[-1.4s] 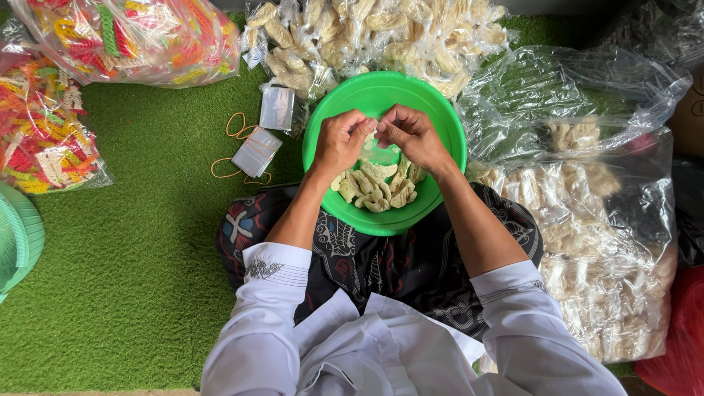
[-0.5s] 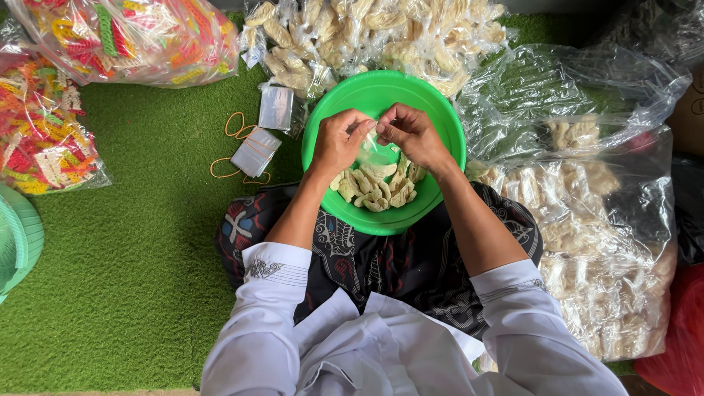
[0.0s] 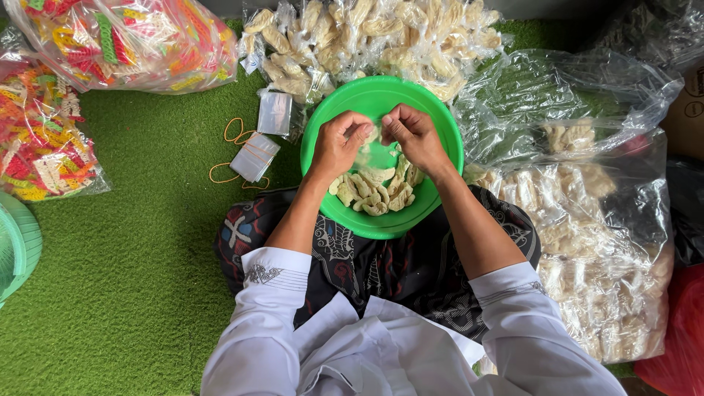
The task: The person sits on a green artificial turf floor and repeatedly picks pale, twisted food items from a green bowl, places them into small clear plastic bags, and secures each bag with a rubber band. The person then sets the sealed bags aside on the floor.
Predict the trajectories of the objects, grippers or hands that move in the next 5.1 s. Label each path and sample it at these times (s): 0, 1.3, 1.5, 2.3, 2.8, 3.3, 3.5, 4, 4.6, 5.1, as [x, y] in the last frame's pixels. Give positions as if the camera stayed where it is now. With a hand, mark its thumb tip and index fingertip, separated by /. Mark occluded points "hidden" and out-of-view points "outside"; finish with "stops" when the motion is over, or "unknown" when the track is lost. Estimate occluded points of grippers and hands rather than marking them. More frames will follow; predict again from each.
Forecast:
small clear plastic bag: [374, 147] [360, 156] [341, 130] [334, 115] [352, 121] [364, 139] [366, 139] [376, 148] [382, 127] [377, 142]
pale twisted food piece: hidden hidden hidden hidden [374, 125] [375, 124] [360, 135] hidden hidden hidden
left hand: [370, 127]/[368, 126] [357, 139]/[347, 141] [322, 119]/[322, 112] [316, 108]/[318, 99] [337, 125]/[343, 108] [362, 144]/[369, 119] [358, 151]/[355, 101] [379, 154]/[368, 151] [386, 165]/[386, 167] [375, 149]/[379, 151]
right hand: [387, 118]/[387, 129] [376, 158]/[380, 166] [386, 122]/[386, 122] [328, 166]/[338, 153] [385, 143]/[372, 114] [379, 156]/[364, 137] [378, 146]/[375, 141] [377, 140]/[376, 138] [401, 115]/[398, 120] [375, 141]/[374, 131]

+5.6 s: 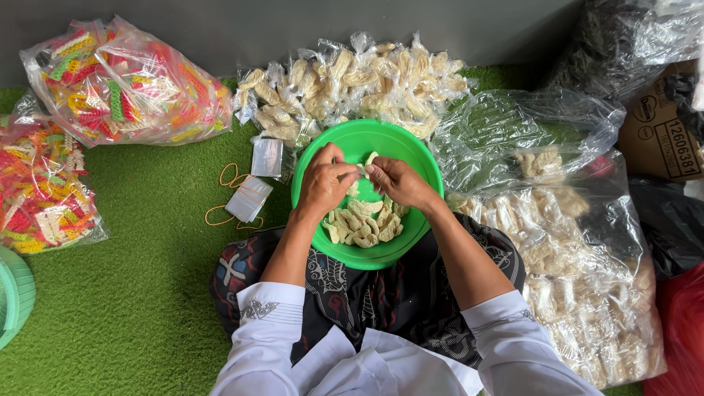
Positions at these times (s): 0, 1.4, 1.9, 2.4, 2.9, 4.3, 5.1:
left hand: [357, 179]/[356, 172] [360, 162]/[362, 162] [359, 159]/[358, 154] [363, 161]/[363, 156] [372, 167]/[371, 168] [268, 139]/[263, 136] [300, 163]/[291, 163]
right hand: [368, 167]/[375, 180] [367, 166]/[367, 164] [366, 171]/[365, 158] [367, 168]/[371, 155] [372, 167]/[377, 158] [401, 128]/[398, 110] [394, 141]/[386, 131]

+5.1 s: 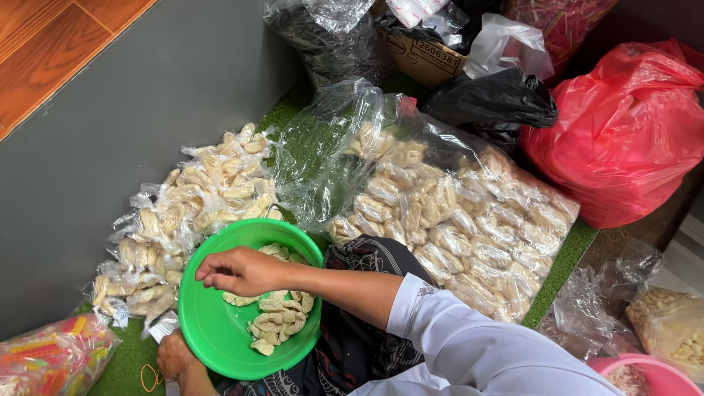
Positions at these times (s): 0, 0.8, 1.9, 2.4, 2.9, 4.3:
small clear plastic bag: hidden [79, 353] [212, 276] [193, 334] [206, 330] [188, 333]
left hand: [192, 327]/[185, 334] [76, 366]/[75, 356] [137, 369]/[115, 372] [174, 326]/[178, 320] [181, 328]/[178, 329] [171, 342]/[169, 336]
right hand: [209, 284]/[199, 279] [216, 308]/[207, 302] [215, 275]/[203, 267] [225, 341]/[201, 347] [212, 311]/[220, 312] [274, 367]/[255, 355]

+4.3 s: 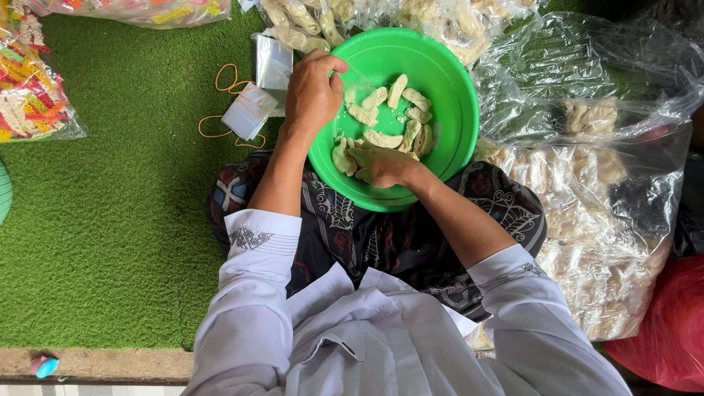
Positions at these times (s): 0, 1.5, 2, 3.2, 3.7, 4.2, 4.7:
small clear plastic bag: [354, 84] [378, 122] [389, 110] [410, 151] [395, 114] [383, 102] [385, 99]
left hand: [336, 75]/[342, 69] [381, 128]/[375, 51] [391, 137]/[374, 135] [398, 128]/[400, 120] [394, 113]/[396, 107] [384, 83]/[387, 91] [388, 84]/[388, 81]
right hand: [359, 177]/[349, 153] [385, 115]/[379, 116] [392, 105]/[396, 97] [394, 125]/[388, 127] [397, 105]/[392, 106] [393, 89]/[393, 82] [389, 97]/[400, 75]

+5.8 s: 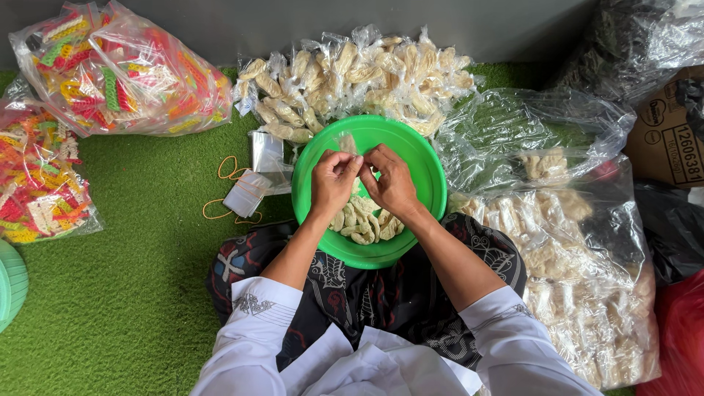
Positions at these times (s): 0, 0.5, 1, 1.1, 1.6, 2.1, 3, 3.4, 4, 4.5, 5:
small clear plastic bag: [351, 161] [364, 173] [357, 165] [354, 178] hidden hidden [340, 164] [359, 223] [359, 223] [368, 199] [390, 123]
small clear plastic bag: hidden hidden hidden hidden hidden hidden [334, 132] [341, 144] [349, 159] [331, 127] [335, 147]
left hand: [361, 157]/[357, 158] [363, 165]/[362, 173] [366, 165]/[363, 157] [352, 159]/[344, 146] [311, 158]/[290, 156] [288, 138]/[285, 163] [329, 151]/[317, 135] [323, 150]/[310, 134] [345, 162]/[342, 135] [312, 142]/[302, 125] [321, 145]/[313, 131]
right hand: [361, 166]/[364, 163] [373, 161]/[374, 160] [358, 176]/[356, 161] [360, 186]/[359, 176] [387, 140]/[385, 134] [379, 147]/[377, 143] [350, 187]/[349, 152] [360, 193]/[359, 191] [349, 178]/[352, 182] [363, 201]/[355, 196] [406, 132]/[407, 113]

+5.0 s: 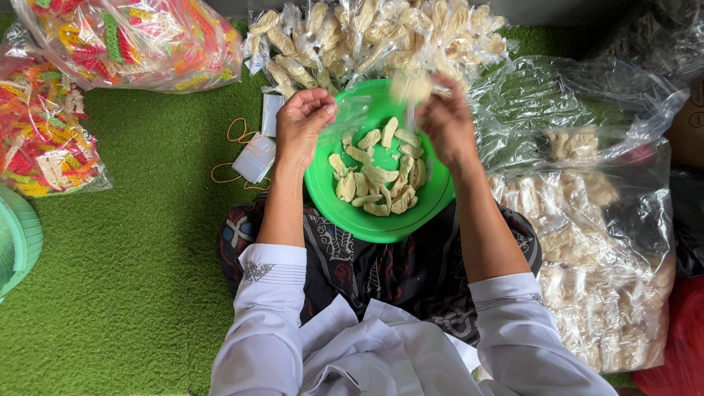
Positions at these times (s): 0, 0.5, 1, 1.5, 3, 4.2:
small clear plastic bag: [348, 112] [371, 110] [255, 93] [283, 171] stops
small clear plastic bag: hidden [366, 153] [365, 143] [365, 131] [349, 120] [355, 119]
left hand: [333, 109]/[325, 94] [363, 129]/[361, 118] [269, 98]/[236, 86] [369, 127]/[366, 99] [334, 98]/[332, 105] [349, 111]/[348, 109]
right hand: [426, 99]/[430, 78] [388, 123]/[381, 131] [439, 94]/[430, 103] [383, 137]/[377, 141] [415, 122]/[411, 122] [395, 134]/[395, 127]

